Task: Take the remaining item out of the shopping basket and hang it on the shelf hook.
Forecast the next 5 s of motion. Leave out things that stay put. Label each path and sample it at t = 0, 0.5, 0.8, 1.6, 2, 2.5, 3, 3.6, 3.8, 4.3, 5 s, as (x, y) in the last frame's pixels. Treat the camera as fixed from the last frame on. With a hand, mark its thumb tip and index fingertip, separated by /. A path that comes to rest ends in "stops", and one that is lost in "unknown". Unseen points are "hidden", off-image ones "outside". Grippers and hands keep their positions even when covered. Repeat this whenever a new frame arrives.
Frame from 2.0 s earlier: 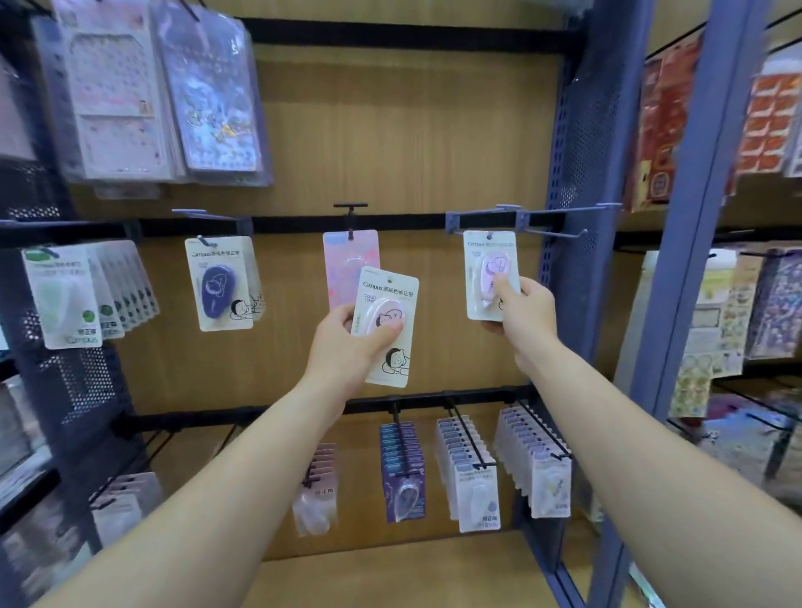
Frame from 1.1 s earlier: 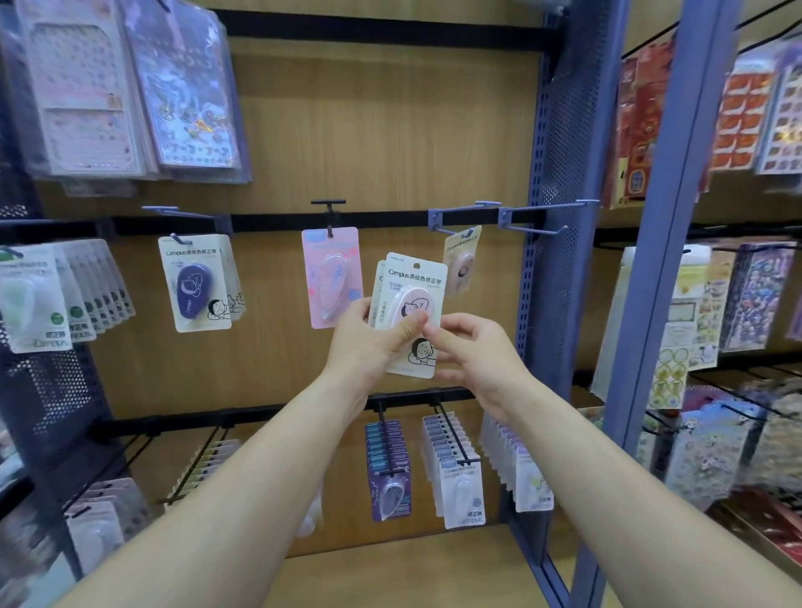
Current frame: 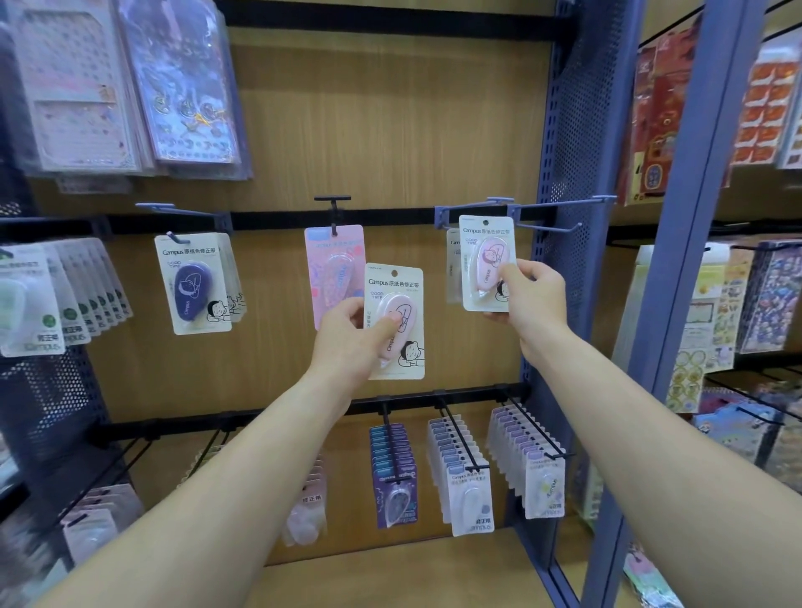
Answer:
pink correction tape on cream card: (487, 263) (471, 269) (471, 268) hidden hidden hidden hidden hidden hidden hidden hidden
pink correction tape on cream card: (395, 321) (405, 320) (418, 322) (477, 270) (479, 272) stops
left hand: (397, 310)/(395, 298) (406, 312)/(393, 300) (422, 314)/(405, 305) (408, 318)/(394, 293) (391, 323)/(378, 301) (357, 435)/(348, 407) outside outside outside outside outside
right hand: (502, 273)/(494, 263) (481, 286)/(504, 275) (429, 325)/(435, 310) (486, 281)/(472, 265) (484, 277)/(473, 273) (422, 420)/(437, 395) outside outside outside outside outside

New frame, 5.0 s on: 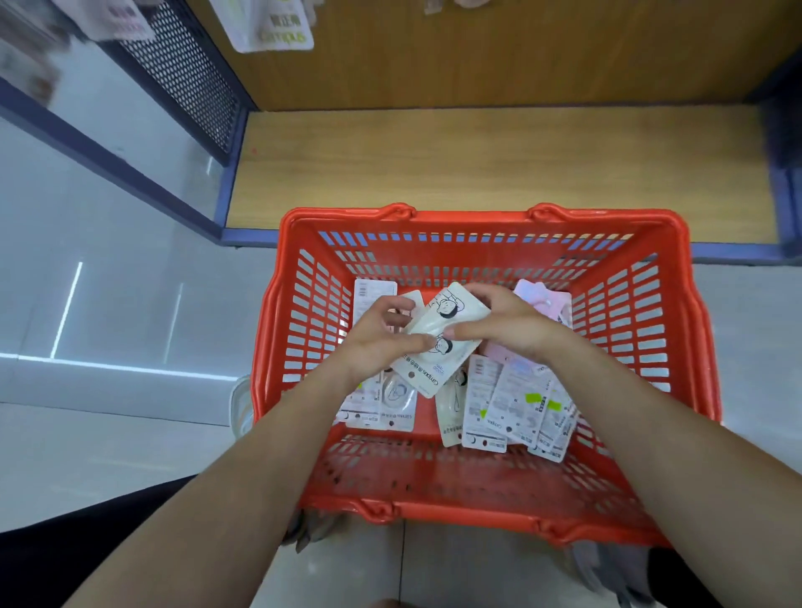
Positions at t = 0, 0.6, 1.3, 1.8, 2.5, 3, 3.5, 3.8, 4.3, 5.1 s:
white correction tape on cream card: (440, 338) (498, 334) (547, 331) (516, 335) outside outside outside hidden hidden hidden
left hand: (432, 346)/(418, 311) (484, 318)/(429, 243) (458, 370)/(441, 349) (387, 352)/(391, 306) (406, 367)/(395, 258) (542, 297)/(466, 182) (566, 197)/(527, 114) (660, 175)/(521, 18) unknown
right hand: (443, 334)/(442, 307) (485, 360)/(482, 282) (529, 346)/(561, 311) (498, 345)/(526, 307) (759, 356)/outside (715, 237)/(705, 145) (704, 204)/(665, 118) (752, 123)/outside unknown

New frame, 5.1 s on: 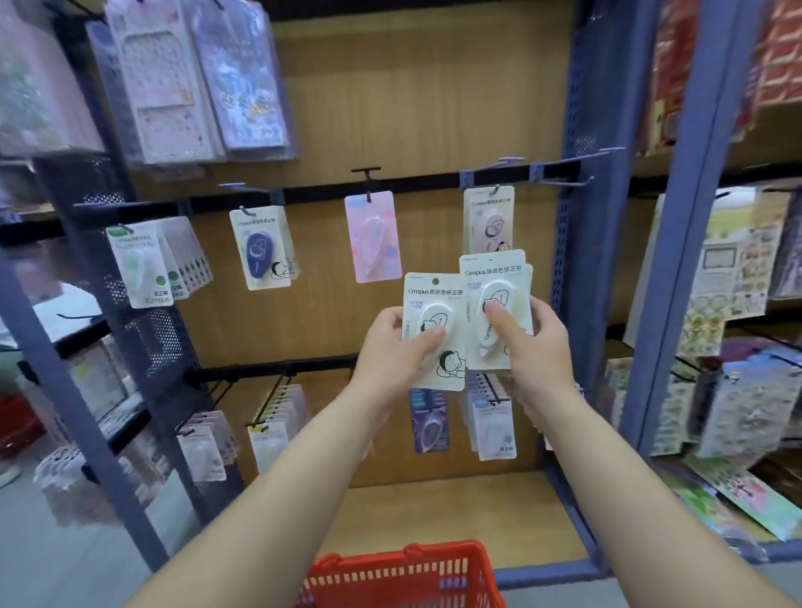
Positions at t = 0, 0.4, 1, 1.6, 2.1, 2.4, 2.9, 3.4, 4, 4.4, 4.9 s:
white correction tape on cream card: (435, 330) (531, 266) (595, 211) (610, 209) (610, 209) (610, 209) (610, 209) (610, 209) (610, 209) hidden hidden
white correction tape on cream card: (497, 316) (620, 280) (685, 274) (669, 303) (637, 300) (616, 245) (613, 213) (606, 216) (658, 223) stops
white correction tape on cream card: hidden hidden hidden hidden (633, 339) (639, 337) (631, 333) (627, 334) (620, 331) (598, 313) (581, 212)
white correction tape on cream card: hidden hidden hidden hidden hidden (638, 287) (633, 283) (628, 285) (631, 281) (647, 323) (647, 319)
left hand: (441, 324)/(425, 314) (518, 269)/(508, 254) (581, 212)/(567, 199) (597, 292)/(589, 297) (590, 321)/(572, 310) (576, 252)/(558, 237) (583, 209)/(567, 197) (578, 208)/(557, 202) (609, 312)/(597, 307) (598, 318)/(582, 302) (585, 210)/(571, 199)
right hand: (490, 303)/(499, 292) (591, 277)/(598, 270) (628, 293)/(635, 287) (619, 310)/(628, 307) (621, 319)/(624, 319) (642, 318)/(651, 316) (632, 318)/(637, 314) (628, 319)/(633, 315) (621, 318)/(636, 313) (634, 324)/(640, 318) (636, 326)/(650, 317)

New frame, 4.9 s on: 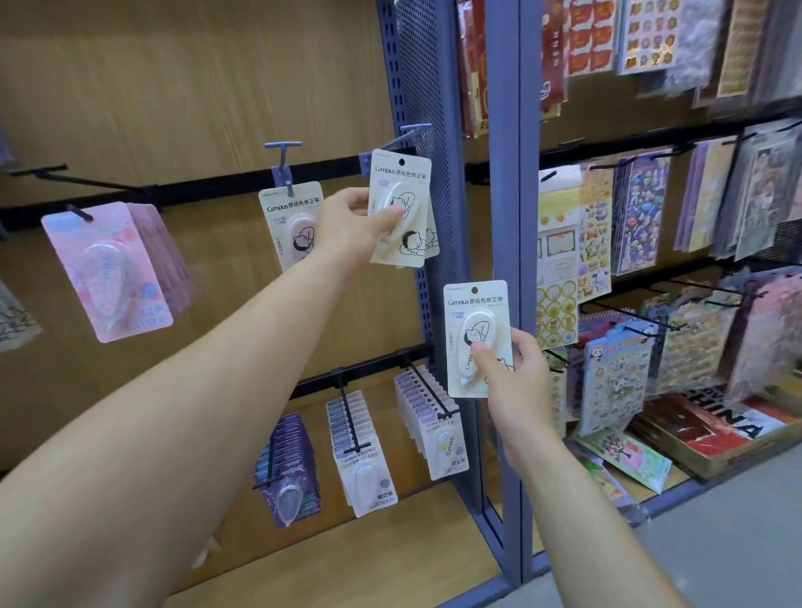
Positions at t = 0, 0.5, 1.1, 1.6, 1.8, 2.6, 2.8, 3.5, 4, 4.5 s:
white correction tape on cream card: (399, 208) (398, 216) (386, 221) (386, 221) hidden hidden hidden hidden hidden hidden
white correction tape on cream card: (479, 338) (483, 342) (418, 208) (407, 210) (400, 217) (388, 221) (388, 221) hidden hidden hidden
left hand: (401, 205)/(386, 193) (399, 213)/(385, 214) (310, 312)/(308, 284) (298, 313)/(297, 290) (301, 311)/(298, 287) (53, 591)/(64, 534) outside outside outside outside
right hand: (478, 341)/(490, 329) (482, 344)/(495, 332) (431, 220)/(440, 197) (432, 215)/(427, 202) (421, 230)/(429, 211) (214, 527)/(245, 486) outside/(195, 598) outside outside outside

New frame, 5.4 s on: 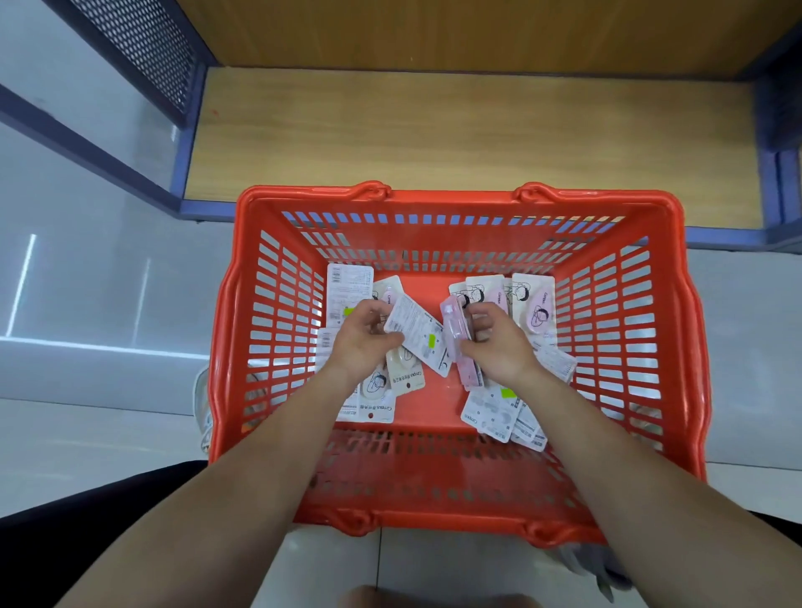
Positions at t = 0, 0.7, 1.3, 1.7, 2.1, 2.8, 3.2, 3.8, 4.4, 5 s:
pink and blue patterned correction tape packs: (460, 341) (449, 323) (454, 321) (468, 344) (464, 345) (474, 328) (478, 319) (457, 330) hidden hidden
blue correction tape on cream card: (420, 333) (425, 307) (430, 313) (436, 314) (444, 316) (457, 315) (458, 313) (469, 319) hidden hidden
white correction tape on cream card: (403, 366) (414, 344) (401, 344) (397, 328) (413, 325) (421, 316) (417, 307) (388, 272) (418, 317) (383, 258)
pink and yellow correction tape pack: hidden hidden hidden hidden hidden hidden (493, 326) (560, 280) (528, 308) (491, 263)
left hand: (399, 338)/(394, 320) (423, 316)/(420, 290) (403, 326)/(410, 300) (396, 299)/(395, 300) (414, 300)/(415, 297) (429, 297)/(434, 296) (420, 290)/(426, 287) (415, 232)/(387, 214) (484, 246)/(378, 143) (456, 229)/(417, 177)
right hand: (465, 344)/(466, 313) (449, 312)/(457, 294) (421, 309)/(449, 297) (441, 312)/(445, 306) (441, 310)/(440, 295) (445, 299)/(451, 288) (472, 302)/(460, 286) (557, 271)/(535, 233) (517, 272)/(510, 188) (518, 191)/(507, 258)

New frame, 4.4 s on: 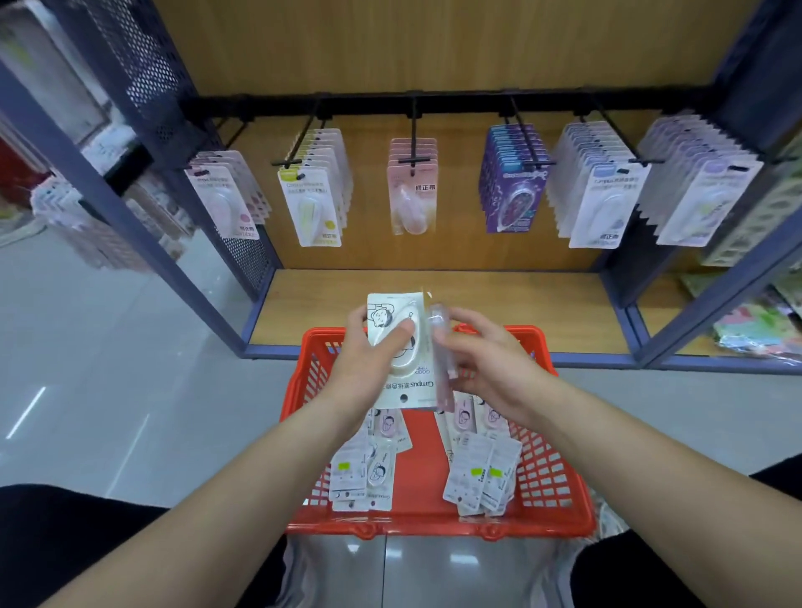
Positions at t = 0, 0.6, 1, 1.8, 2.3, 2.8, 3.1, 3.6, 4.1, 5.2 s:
pink and blue patterned correction tape packs: hidden hidden hidden hidden (435, 420) (429, 422) (419, 413) (388, 379) (352, 340) (294, 331)
blue correction tape on cream card: hidden hidden hidden hidden hidden hidden hidden hidden (324, 269) (279, 270)
white correction tape on cream card: (401, 350) (388, 343) (402, 355) (395, 426) (425, 354) (394, 376) (383, 368) (383, 303) (359, 269) (326, 280)
pink and yellow correction tape pack: (441, 352) (431, 343) (439, 351) (438, 397) (435, 383) (432, 378) (427, 366) (429, 316) (408, 279) (415, 213)
left hand: (414, 319)/(387, 300) (415, 328)/(401, 313) (425, 337)/(421, 317) (448, 402)/(444, 350) (436, 376)/(424, 333) (433, 348)/(414, 309) (408, 303)/(395, 294) (404, 298)/(381, 294) (386, 256)/(368, 250) (327, 268)/(312, 255)
right hand: (432, 335)/(431, 313) (434, 314)/(438, 342) (431, 320)/(437, 309) (445, 371)/(436, 350) (448, 388)/(434, 365) (438, 397)/(423, 355) (430, 395)/(417, 351) (420, 324)/(412, 311) (403, 281)/(403, 261) (415, 210)/(431, 189)

